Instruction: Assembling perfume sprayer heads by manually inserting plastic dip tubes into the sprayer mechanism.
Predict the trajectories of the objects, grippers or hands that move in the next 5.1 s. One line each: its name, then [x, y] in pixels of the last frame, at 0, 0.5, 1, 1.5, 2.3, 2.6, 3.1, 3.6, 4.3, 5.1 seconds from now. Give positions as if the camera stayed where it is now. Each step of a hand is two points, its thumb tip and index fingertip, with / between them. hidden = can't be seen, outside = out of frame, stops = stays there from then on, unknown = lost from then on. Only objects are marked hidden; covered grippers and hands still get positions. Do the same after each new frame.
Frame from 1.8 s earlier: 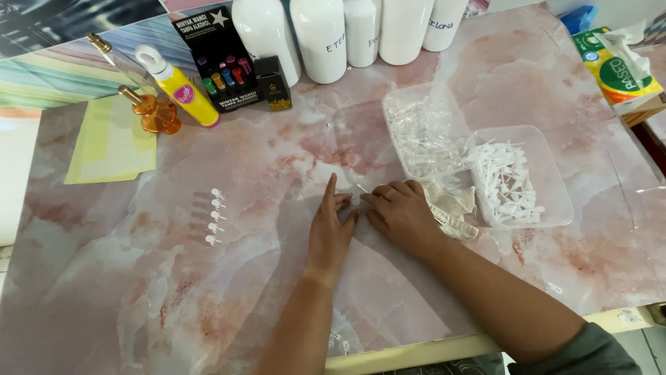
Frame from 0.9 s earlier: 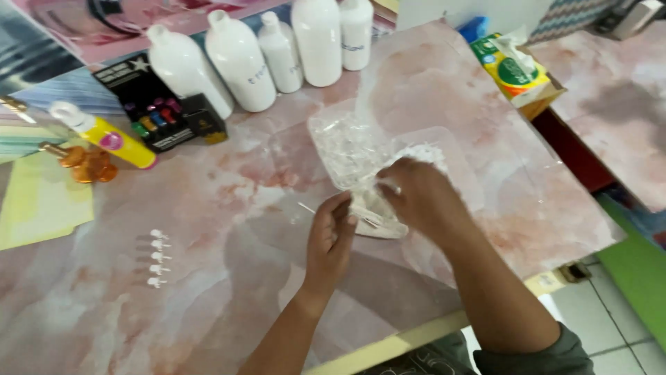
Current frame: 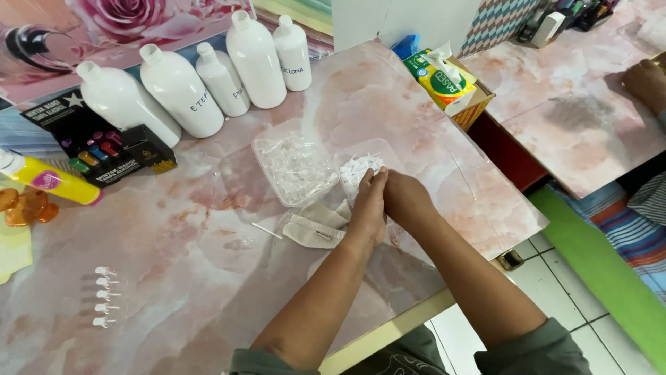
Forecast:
left hand: [388, 164]/[369, 168] [325, 196]/[314, 178] [224, 251]/[223, 231] [200, 249]/[208, 224] [252, 239]/[253, 224] [249, 243]/[250, 226] [254, 242]/[246, 228] stops
right hand: [386, 195]/[383, 185] [335, 186]/[333, 160] [233, 259]/[212, 252] [234, 240]/[223, 232] [260, 220]/[251, 216] [260, 233]/[248, 219] [256, 232]/[247, 214] [258, 232]/[250, 215] [259, 233]/[254, 219] [257, 230]/[251, 224]

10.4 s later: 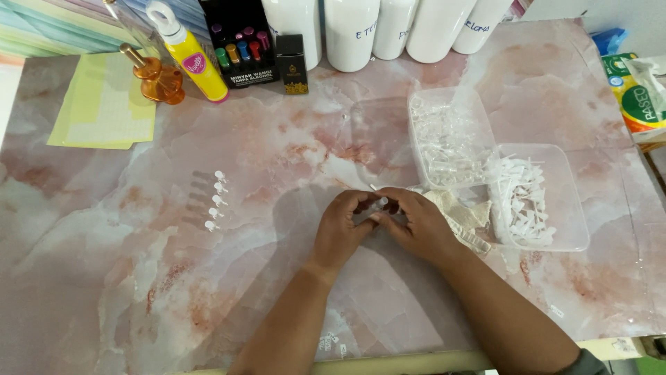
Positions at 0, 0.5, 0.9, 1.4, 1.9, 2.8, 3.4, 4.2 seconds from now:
left hand: [382, 217]/[378, 199] [382, 218]/[377, 197] [379, 215]/[375, 194] [377, 217]/[370, 192] [376, 216]/[370, 191] [371, 215]/[368, 194] [375, 217]/[371, 193] [377, 207]/[372, 180]
right hand: [376, 211]/[380, 193] [375, 209]/[385, 199] [370, 213]/[383, 194] [374, 202]/[380, 194] [371, 214]/[380, 206] [368, 215]/[375, 208] [368, 214]/[375, 206] [374, 202]/[381, 197]

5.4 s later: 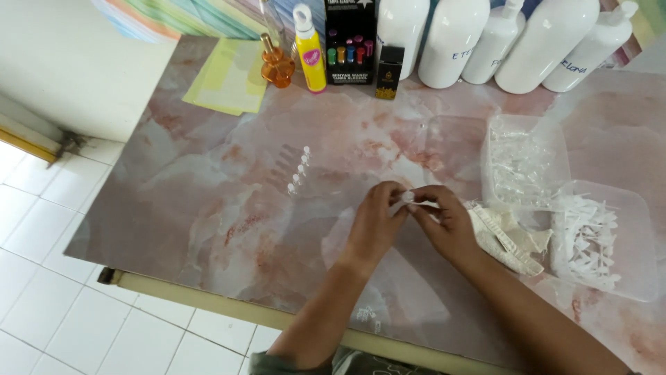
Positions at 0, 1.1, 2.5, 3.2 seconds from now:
small clear plastic sprayer piece: [406, 198] [326, 171] [335, 153] [353, 154]
left hand: [405, 207]/[400, 188] [335, 193]/[319, 172] [349, 184]/[325, 160] [459, 221]/[471, 205]
right hand: [409, 207]/[413, 194] [328, 176]/[324, 159] [344, 167]/[338, 144] [466, 210]/[462, 199]

